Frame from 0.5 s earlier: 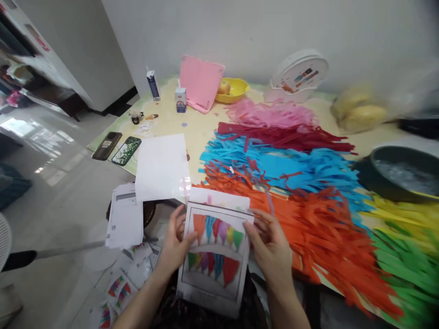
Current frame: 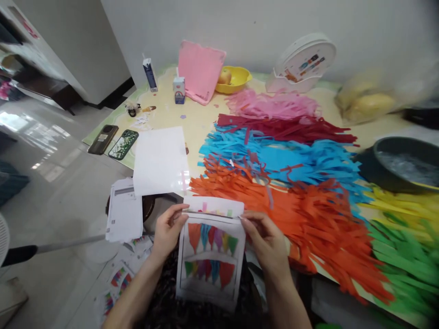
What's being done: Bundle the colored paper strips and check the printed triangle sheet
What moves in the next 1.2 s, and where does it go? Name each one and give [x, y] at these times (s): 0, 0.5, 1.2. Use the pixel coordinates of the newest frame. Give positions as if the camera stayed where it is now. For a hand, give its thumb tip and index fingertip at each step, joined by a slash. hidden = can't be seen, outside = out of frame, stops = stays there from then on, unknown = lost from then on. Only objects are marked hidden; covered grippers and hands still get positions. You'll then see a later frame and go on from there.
right hand: [243, 218]/[242, 219] [245, 224]/[246, 210] [243, 227]/[237, 221]

